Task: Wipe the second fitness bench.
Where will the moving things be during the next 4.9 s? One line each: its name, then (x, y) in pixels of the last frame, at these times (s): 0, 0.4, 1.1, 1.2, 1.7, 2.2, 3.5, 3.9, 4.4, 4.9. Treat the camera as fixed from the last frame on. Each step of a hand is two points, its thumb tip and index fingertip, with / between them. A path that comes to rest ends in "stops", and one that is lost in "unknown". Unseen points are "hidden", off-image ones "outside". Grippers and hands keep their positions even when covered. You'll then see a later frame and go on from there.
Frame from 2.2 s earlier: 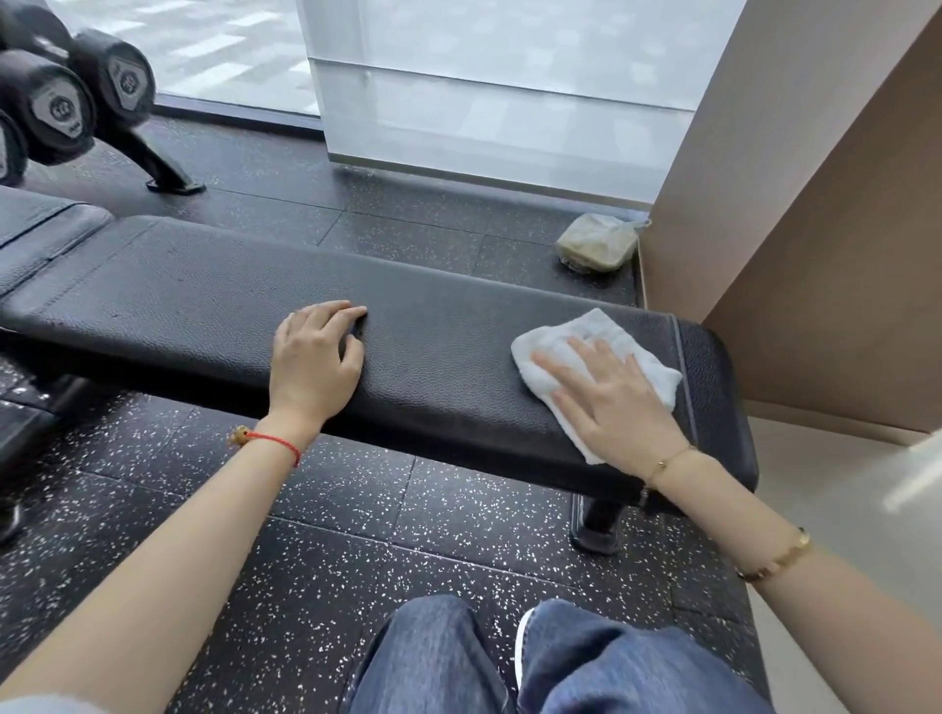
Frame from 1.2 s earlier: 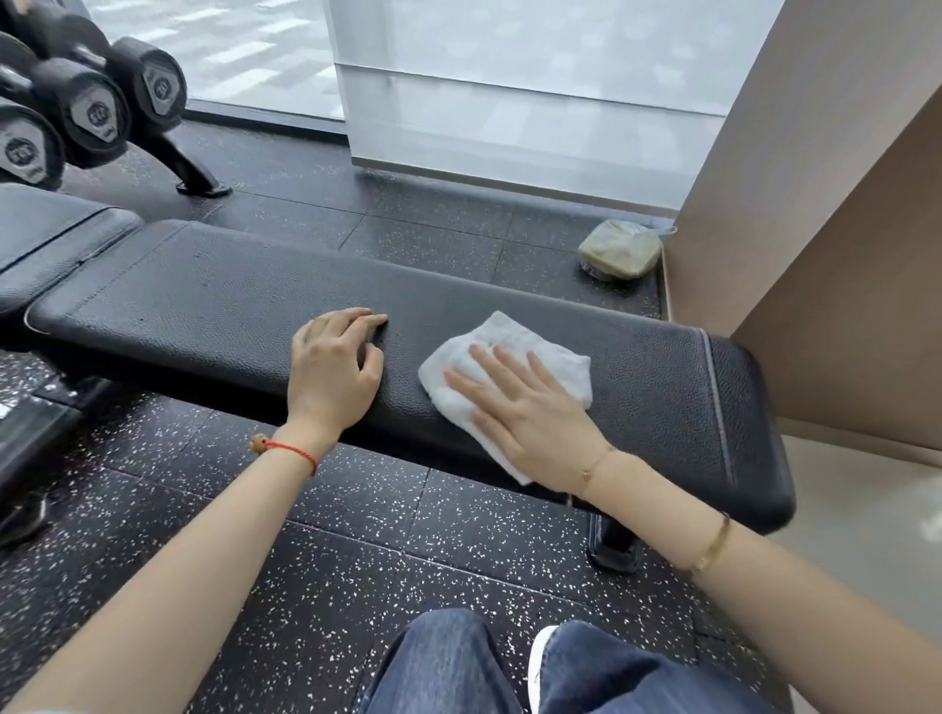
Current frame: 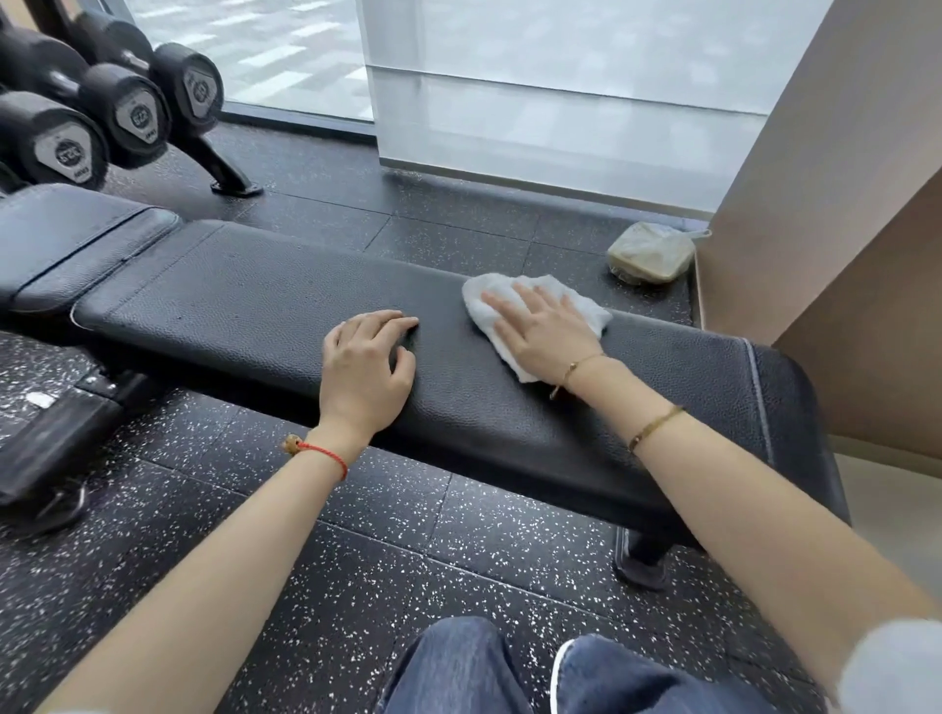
white cleaning cloth: (533, 318) (520, 359) (688, 395) (673, 439) (716, 370) (776, 405) (702, 370) (557, 341) (453, 353) (472, 385)
left hand: (401, 348)/(411, 324) (399, 347)/(411, 324) (515, 376)/(527, 347) (544, 380)/(556, 352) (563, 388)/(568, 364) (565, 388)/(568, 363) (554, 382)/(567, 354) (341, 326)/(355, 301) (288, 314)/(302, 291) (282, 313)/(301, 292)
right hand: (500, 321)/(489, 292) (489, 375)/(471, 341) (643, 392)/(639, 353) (627, 443)/(617, 396) (672, 362)/(665, 330) (735, 390)/(727, 357) (660, 368)/(648, 332) (513, 341)/(510, 308) (413, 356)/(418, 321) (433, 372)/(451, 346)

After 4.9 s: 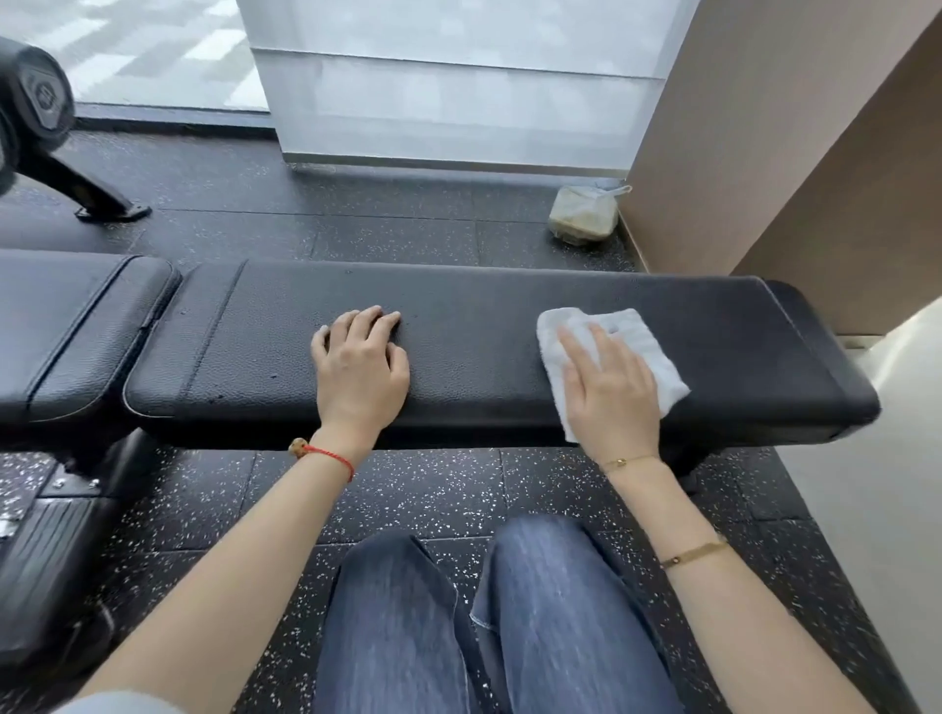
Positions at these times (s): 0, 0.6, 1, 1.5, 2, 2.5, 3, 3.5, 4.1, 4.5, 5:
white cleaning cloth: (608, 368) (595, 314) (498, 291) (482, 293) (476, 351) (569, 355) (652, 349) (772, 343) (779, 314) (745, 308) (627, 327)
left hand: (389, 346)/(391, 320) (391, 346)/(391, 320) (390, 346)/(392, 318) (387, 346)/(393, 324) (387, 348)/(396, 324) (389, 347)/(397, 325) (422, 341)/(426, 315) (531, 344)/(529, 323) stops
right hand: (570, 365)/(566, 338) (562, 305)/(559, 282) (463, 291)/(453, 268) (444, 298)/(435, 275) (435, 373)/(427, 343) (528, 358)/(524, 332) (611, 350)/(603, 324) (736, 334)/(732, 313) (749, 300)/(739, 284) (715, 302)/(704, 280) (603, 336)/(584, 308)

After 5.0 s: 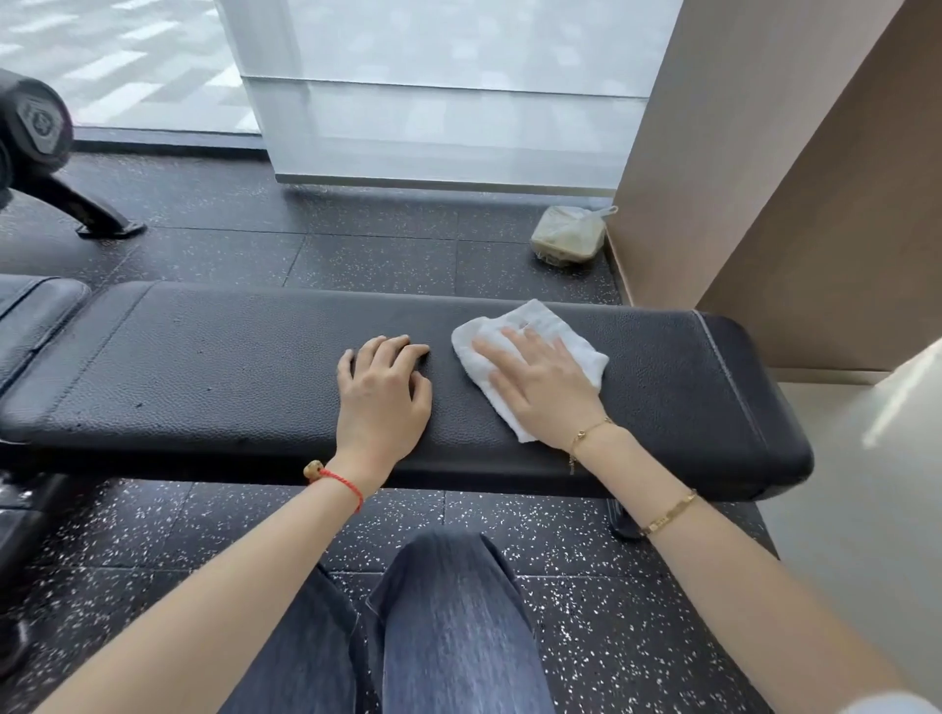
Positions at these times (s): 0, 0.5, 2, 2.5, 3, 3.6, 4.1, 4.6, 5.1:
white cleaning cloth: (527, 362) (476, 332) (119, 377) (93, 394) (149, 408) (388, 382) (318, 319) (258, 293) (261, 329)
left hand: (414, 376)/(421, 353) (402, 376)/(403, 354) (8, 380)/(27, 356) (9, 381)/(29, 357) (5, 380)/(29, 357) (105, 375)/(113, 346) stops
right hand: (497, 372)/(484, 340) (438, 337)/(427, 310) (68, 391)/(80, 355) (30, 425)/(49, 384) (98, 425)/(111, 387) (348, 375)/(363, 346) (274, 316)/(288, 292) (211, 283)/(231, 272) (212, 331)/(226, 308)

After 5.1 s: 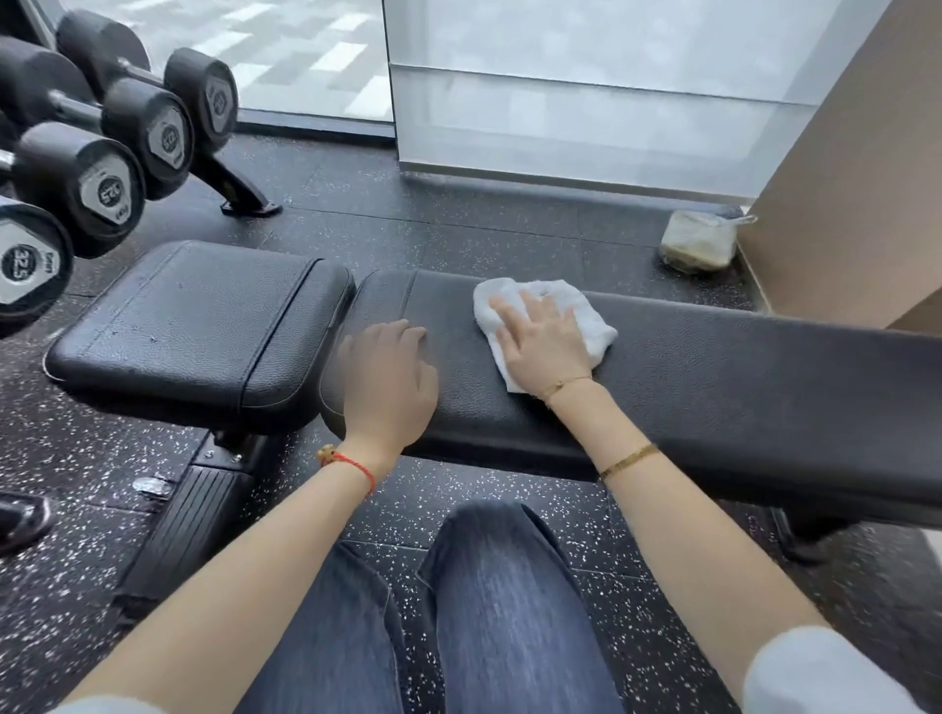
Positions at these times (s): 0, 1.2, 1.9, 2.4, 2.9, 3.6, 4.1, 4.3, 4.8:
white cleaning cloth: (542, 328) (595, 422) (660, 386) (575, 362) (535, 331) (473, 315) (504, 351) (592, 337) (688, 394)
right hand: (502, 327)/(499, 304) (551, 421)/(555, 390) (623, 383)/(619, 348) (539, 369)/(533, 333) (497, 333)/(496, 300) (439, 320)/(429, 293) (468, 360)/(461, 327) (554, 328)/(555, 303) (646, 383)/(647, 355)

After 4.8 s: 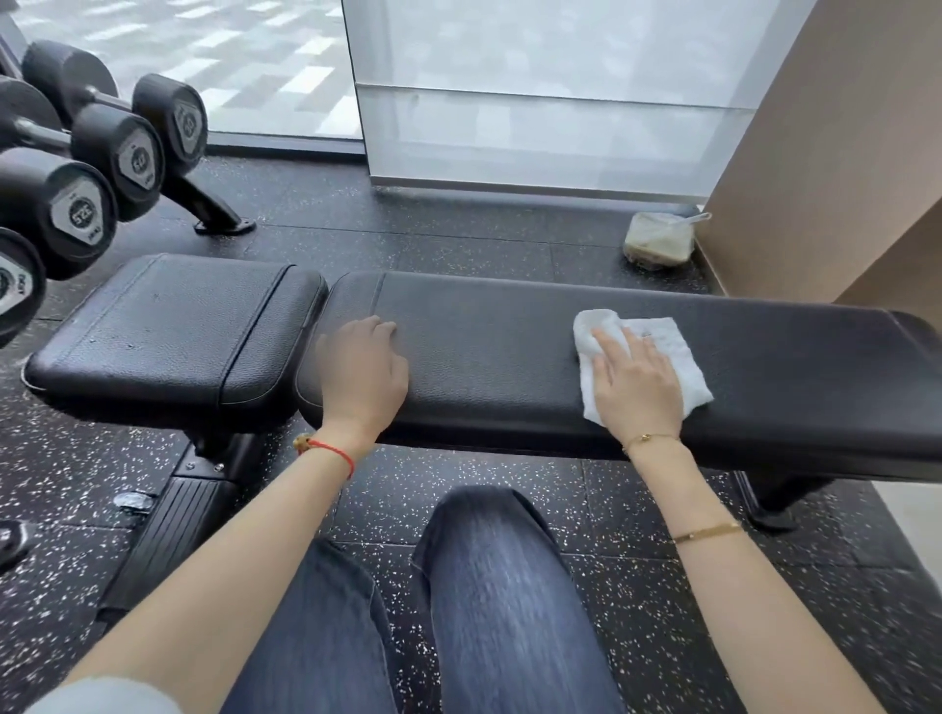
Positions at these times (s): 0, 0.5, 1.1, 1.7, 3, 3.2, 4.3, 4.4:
white cleaning cloth: (639, 367) (728, 374) (784, 363) (702, 325) (545, 300) (419, 329) (360, 303) (323, 317)
left hand: (390, 356)/(385, 330) (524, 357)/(522, 334) (525, 363)/(522, 338) (524, 364)/(520, 339) (450, 357)/(451, 329) (292, 365)/(297, 338) (234, 345)/(241, 323) (231, 347)/(238, 325)
right hand: (600, 359)/(600, 335) (694, 364)/(689, 341) (746, 350)/(746, 329) (666, 312)/(661, 293) (513, 299)/(504, 279) (390, 345)/(372, 319) (328, 298)/(326, 278) (300, 320)/(288, 298)

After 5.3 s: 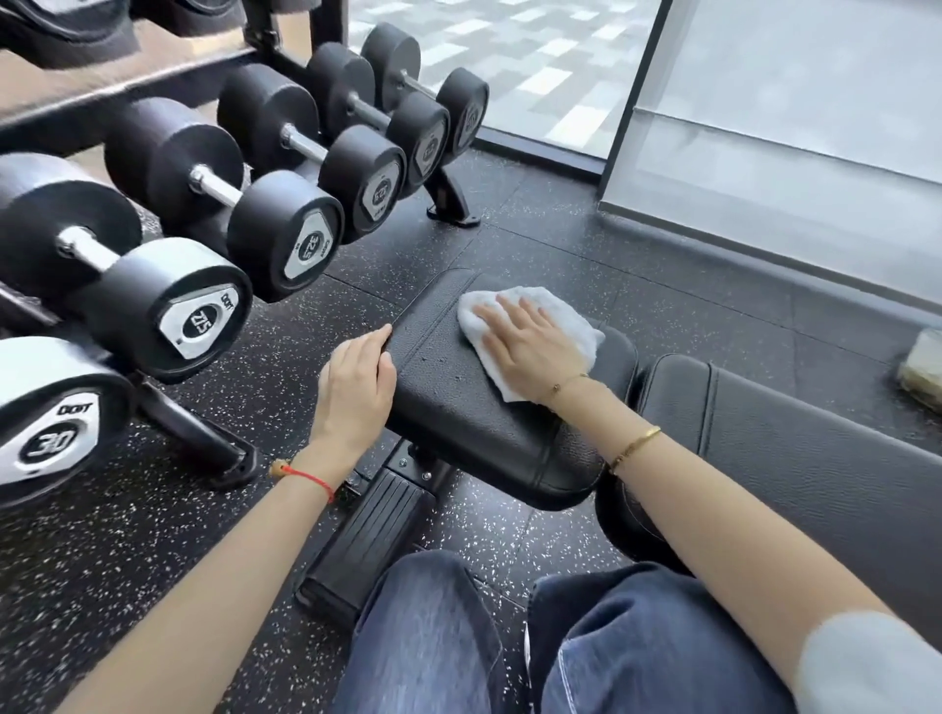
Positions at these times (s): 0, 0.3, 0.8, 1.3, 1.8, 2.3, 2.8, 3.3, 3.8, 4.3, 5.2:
white cleaning cloth: (527, 337) (478, 366) (464, 330) (467, 380) (567, 375) (593, 365) (554, 343) (494, 329) (485, 379) (558, 365) (617, 417)
left hand: (382, 356)/(384, 330) (376, 361)/(376, 335) (380, 366)/(371, 340) (355, 378)/(357, 355) (423, 357)/(423, 329) (433, 362)/(432, 335) (435, 362)/(433, 334) (383, 376)/(381, 341) (372, 369)/(377, 334) (432, 346)/(437, 313) (485, 362)/(485, 336)
right hand: (486, 332)/(482, 302) (449, 382)/(432, 346) (438, 339)/(423, 316) (443, 406)/(419, 376) (536, 383)/(523, 348) (562, 363)/(552, 331) (524, 342)/(512, 313) (472, 345)/(451, 319) (464, 403)/(438, 374) (531, 376)/(514, 343) (583, 428)/(572, 391)

